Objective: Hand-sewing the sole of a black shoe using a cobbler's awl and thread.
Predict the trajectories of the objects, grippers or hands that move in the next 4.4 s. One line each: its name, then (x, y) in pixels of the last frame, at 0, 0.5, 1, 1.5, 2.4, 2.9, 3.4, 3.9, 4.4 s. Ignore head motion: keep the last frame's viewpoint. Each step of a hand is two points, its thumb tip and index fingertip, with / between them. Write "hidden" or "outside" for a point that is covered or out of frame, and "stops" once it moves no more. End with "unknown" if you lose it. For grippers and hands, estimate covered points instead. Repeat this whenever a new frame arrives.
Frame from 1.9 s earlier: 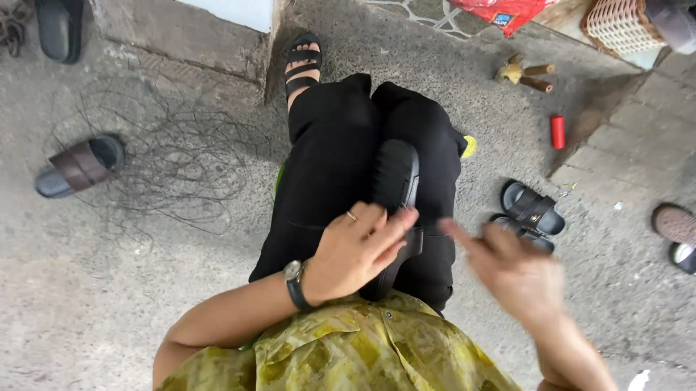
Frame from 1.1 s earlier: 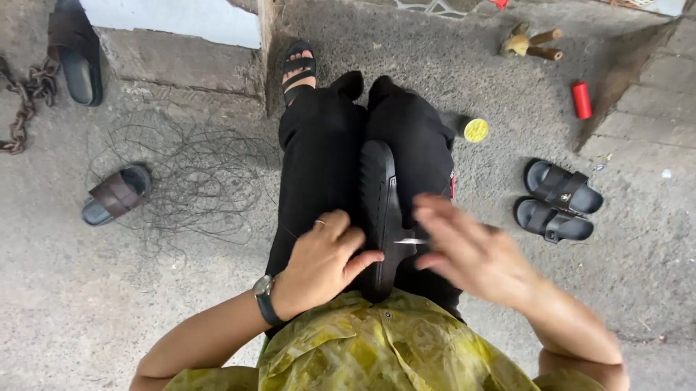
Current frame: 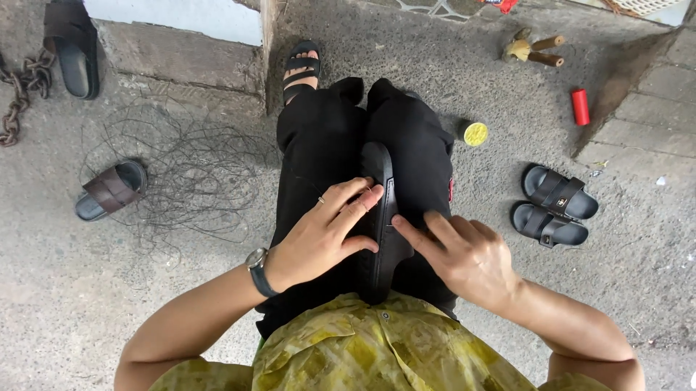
wooden-handled cobbler's awl: (426, 231) (406, 231) (434, 227) (423, 236) (435, 248) (435, 260) (423, 246) (427, 225) (406, 224)
black sewing thread: hidden hidden hidden (308, 223) hidden hidden (361, 181) (306, 180) hidden
left hand: (382, 248)/(377, 195) (371, 262)/(345, 250) (384, 235)/(380, 213) (392, 251)/(385, 254) (373, 250)/(347, 247) (373, 213)/(385, 237) (321, 92)/(341, 140) (380, 236)/(376, 197) (379, 237)/(356, 227)
right hand: (432, 234)/(399, 219) (394, 241)/(398, 226) (438, 225)/(421, 209) (425, 240)/(419, 233) (455, 252)/(441, 228) (427, 257)/(420, 229) (410, 237)/(401, 220) (427, 229)/(396, 218) (400, 231)/(396, 217)

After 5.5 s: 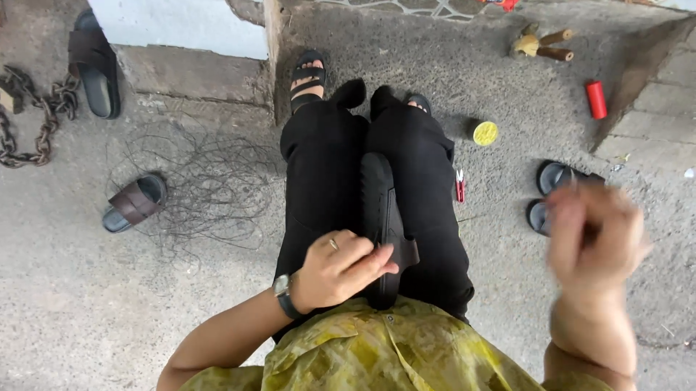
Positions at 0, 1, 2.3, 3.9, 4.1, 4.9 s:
wooden-handled cobbler's awl: (576, 201) (427, 221) (406, 222) (575, 232) (439, 234) (428, 215)
left hand: (389, 260)/(388, 249) (368, 223)/(362, 185) (362, 221)/(366, 233) (389, 257)/(388, 246) (387, 248)/(362, 218) (380, 234)/(375, 193)
right hand: (525, 202)/(529, 190) (430, 224)/(398, 216) (407, 224)/(400, 215) (574, 194)/(580, 209) (429, 258)/(428, 209) (435, 219)/(402, 210)

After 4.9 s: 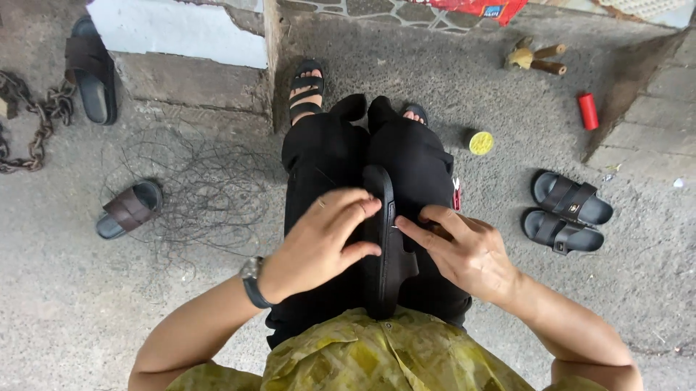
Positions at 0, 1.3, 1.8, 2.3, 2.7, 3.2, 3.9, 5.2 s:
black-soled slide sandal: (382, 241) hidden hidden (403, 245) (404, 242) (396, 233) (391, 234) (397, 234)
wooden-handled cobbler's awl: (428, 227) hidden (450, 256) (562, 241) (453, 243) (437, 210) (418, 216) (433, 232)
right hand: (434, 231)/(402, 222) (470, 239)/(436, 220) (444, 263)/(426, 248) (593, 225)/(597, 198) (430, 236)/(416, 238) (443, 215)/(409, 208) (420, 223)/(412, 206) (426, 253)/(427, 205)

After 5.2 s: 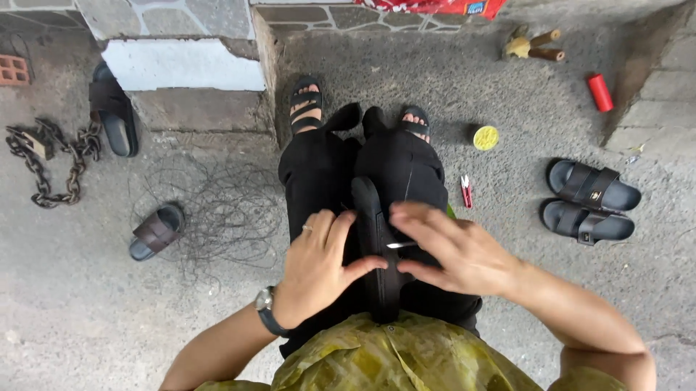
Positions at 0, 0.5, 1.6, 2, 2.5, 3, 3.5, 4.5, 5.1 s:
wooden-handled cobbler's awl: (413, 245) (403, 235) (403, 219) (411, 217) (418, 232) (415, 228) (424, 230) (427, 235) (415, 201)
black sewing thread: (409, 185) (354, 183) hidden hidden hidden hidden hidden hidden hidden
left hand: (383, 265)/(354, 229) (316, 106)/(326, 150) (363, 253)/(353, 253) (375, 238)/(365, 211) (383, 238)/(382, 243) (381, 245)/(371, 256) (383, 245)/(369, 210) (328, 145)/(363, 183) (372, 234)/(358, 195)
right hand: (410, 266)/(404, 220) (402, 224)/(395, 224) (402, 226)/(393, 211) (407, 221)/(393, 212) (427, 244)/(408, 233) (419, 237)/(409, 231) (420, 242)/(413, 213) (407, 226)/(393, 228) (420, 199)/(385, 205)

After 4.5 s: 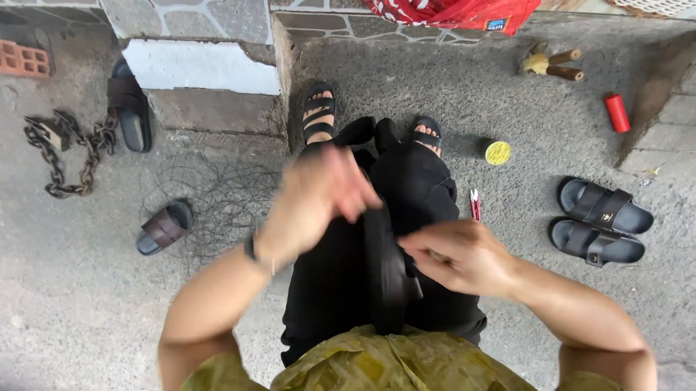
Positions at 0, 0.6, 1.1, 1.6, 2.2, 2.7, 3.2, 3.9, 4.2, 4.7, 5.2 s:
wooden-handled cobbler's awl: (435, 256) (424, 222) (397, 230) (396, 235) (418, 238) (422, 262) (429, 218) (427, 240) (417, 242) (415, 248) (404, 247)
left hand: (342, 168)/(374, 203) (380, 252)/(368, 213) (382, 248)/(366, 218) (368, 251)/(361, 231) (389, 266)/(383, 271) (386, 265)/(361, 243) (321, 72)/(346, 120) (384, 260)/(372, 225) (384, 262)/(370, 226) (383, 260)/(375, 222) (362, 283)/(353, 280)
right hand: (415, 246)/(402, 247) (430, 221)/(395, 224) (408, 232)/(390, 224) (402, 236)/(385, 228) (434, 244)/(413, 245) (419, 254)/(404, 247) (403, 223)/(397, 224) (432, 245)/(393, 239) (430, 245)/(391, 238) (438, 247)/(397, 235) (403, 253)/(395, 238)

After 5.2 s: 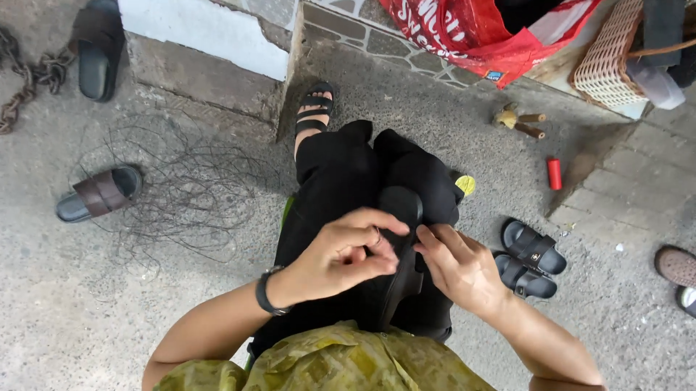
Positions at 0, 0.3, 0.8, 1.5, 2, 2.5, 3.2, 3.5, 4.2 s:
wooden-handled cobbler's awl: (424, 241) (422, 235) (421, 273) (437, 262) (472, 318) (450, 294) (496, 233) (448, 242) (495, 260)
red thread snips: (441, 228) (441, 228) (441, 228) (441, 228) (441, 228) (441, 228) (441, 228) (439, 229) (500, 238)
black sewing thread: hidden hidden (432, 227) (400, 240) (374, 226) (406, 234) (449, 244) hidden hidden
left hand: (397, 263)/(386, 260) (393, 244)/(392, 231) (407, 257)/(388, 250) (404, 260)/(394, 244) (348, 222)/(346, 227) (398, 266)/(380, 281) (364, 192)/(352, 191) (453, 244)/(446, 234) (438, 242)/(433, 237)
right hand: (421, 247)/(417, 231) (432, 245)/(422, 229) (426, 278)/(410, 276) (445, 247)/(439, 251) (449, 311)/(447, 314) (428, 289)/(436, 269) (477, 227)/(486, 223) (433, 237)/(447, 232) (494, 245)/(497, 230)

